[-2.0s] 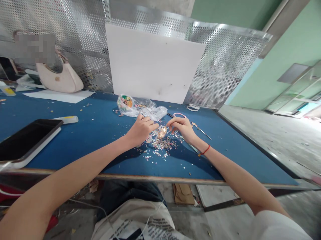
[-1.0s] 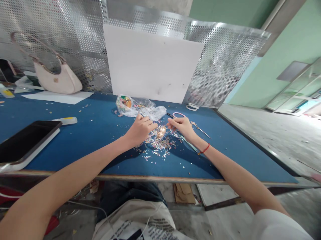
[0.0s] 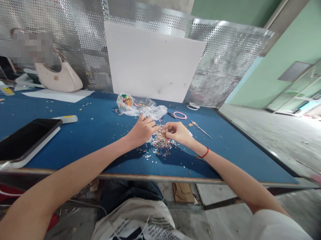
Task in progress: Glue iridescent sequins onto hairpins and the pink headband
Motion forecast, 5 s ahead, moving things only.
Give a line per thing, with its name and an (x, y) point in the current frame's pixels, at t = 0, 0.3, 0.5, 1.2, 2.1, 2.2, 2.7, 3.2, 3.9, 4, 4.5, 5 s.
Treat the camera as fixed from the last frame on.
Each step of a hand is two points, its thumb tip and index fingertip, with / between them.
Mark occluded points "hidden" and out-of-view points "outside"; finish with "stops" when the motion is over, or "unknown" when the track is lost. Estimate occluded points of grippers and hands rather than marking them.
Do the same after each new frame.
gold ornamental hairpin: (162, 133) (163, 133) (163, 133) (163, 130) (163, 127) (163, 128) (163, 128) (164, 126) (164, 126) (164, 126) (163, 130) (162, 127)
right hand: (165, 135)/(162, 134) (163, 135)/(162, 132) (162, 135)/(162, 133) (164, 132)/(166, 131) (161, 130)/(162, 132) (162, 128)/(164, 134) (164, 132)/(162, 134) (163, 130)/(162, 132) (164, 129)/(162, 132) (164, 130)/(163, 132) (168, 135)/(166, 136) (163, 129)/(162, 132)

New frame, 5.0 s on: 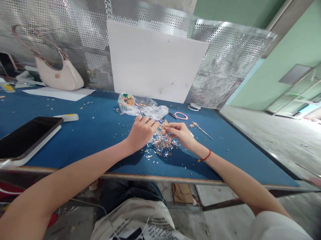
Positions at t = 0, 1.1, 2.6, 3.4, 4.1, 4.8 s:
left hand: (153, 124)/(154, 127) (153, 125)/(154, 129) (147, 126)/(154, 128) (150, 125)/(154, 127) (152, 127)/(155, 127) (149, 133)/(157, 131)
right hand: (165, 129)/(164, 132) (169, 130)/(166, 131) (167, 126)/(166, 128) (169, 127)/(166, 127) (168, 127)/(168, 131) (171, 128)/(170, 132)

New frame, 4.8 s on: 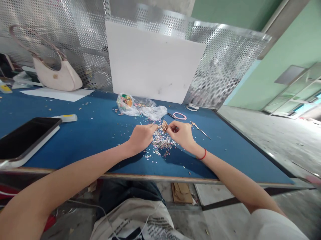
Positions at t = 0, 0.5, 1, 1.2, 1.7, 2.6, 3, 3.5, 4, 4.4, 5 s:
right hand: (170, 129)/(169, 132) (168, 124)/(166, 128) (167, 125)/(171, 133) (168, 121)/(172, 132) (166, 125)/(164, 130) (171, 129)/(170, 134) (169, 126)/(167, 129) (168, 127)/(168, 126) (170, 126)/(168, 126) (169, 125)/(169, 126) (169, 127)/(166, 127)

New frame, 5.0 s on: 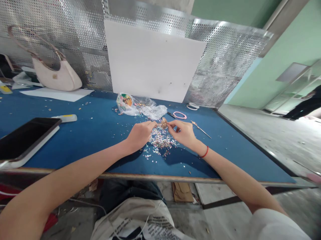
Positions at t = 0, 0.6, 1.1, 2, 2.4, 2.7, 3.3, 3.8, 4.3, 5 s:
left hand: (146, 130)/(155, 128) (147, 133)/(154, 131) (147, 131)/(156, 130) (147, 131)/(154, 130) (151, 134)/(158, 133) (152, 135)/(159, 135) (156, 134)/(159, 140) (158, 133)/(159, 141) (158, 132)/(159, 141) (155, 129)/(160, 135)
right hand: (169, 126)/(166, 127) (168, 129)/(168, 134) (169, 127)/(169, 132) (169, 128)/(166, 130) (169, 127)/(167, 129) (170, 128)/(169, 133) (170, 128)/(171, 135) (170, 129)/(171, 134) (171, 128)/(172, 134) (182, 121)/(180, 124)

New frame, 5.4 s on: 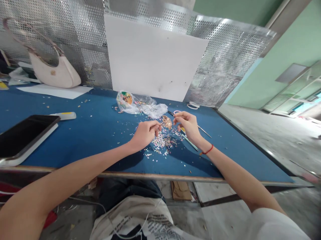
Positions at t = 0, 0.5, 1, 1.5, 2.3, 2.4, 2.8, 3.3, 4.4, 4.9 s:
left hand: (156, 126)/(160, 132) (155, 125)/(159, 130) (155, 127)/(160, 128) (153, 131)/(161, 130) (154, 124)/(159, 128) (154, 124)/(159, 128) (152, 129)/(161, 125) (156, 128)/(163, 129) (151, 126)/(158, 130) (148, 129)/(157, 129)
right hand: (176, 119)/(175, 118) (175, 115)/(172, 120) (169, 122)/(170, 128) (173, 126)/(173, 131) (173, 119)/(173, 129) (171, 122)/(169, 126) (171, 124)/(169, 125) (174, 125)/(173, 129) (182, 114)/(184, 125) (171, 122)/(167, 121)

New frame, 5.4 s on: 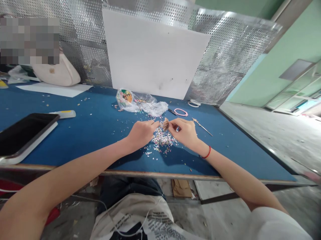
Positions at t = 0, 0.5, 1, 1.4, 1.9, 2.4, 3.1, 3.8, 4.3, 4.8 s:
left hand: (148, 129)/(155, 129) (149, 129)/(155, 130) (149, 126)/(157, 126) (149, 124)/(156, 128) (153, 124)/(157, 126) (154, 126)/(158, 124) (154, 127)/(158, 125) (148, 128)/(158, 126) stops
right hand: (171, 124)/(169, 129) (170, 125)/(170, 131) (175, 123)/(175, 126) (169, 119)/(168, 128) (166, 125)/(168, 128) (167, 122)/(165, 123) stops

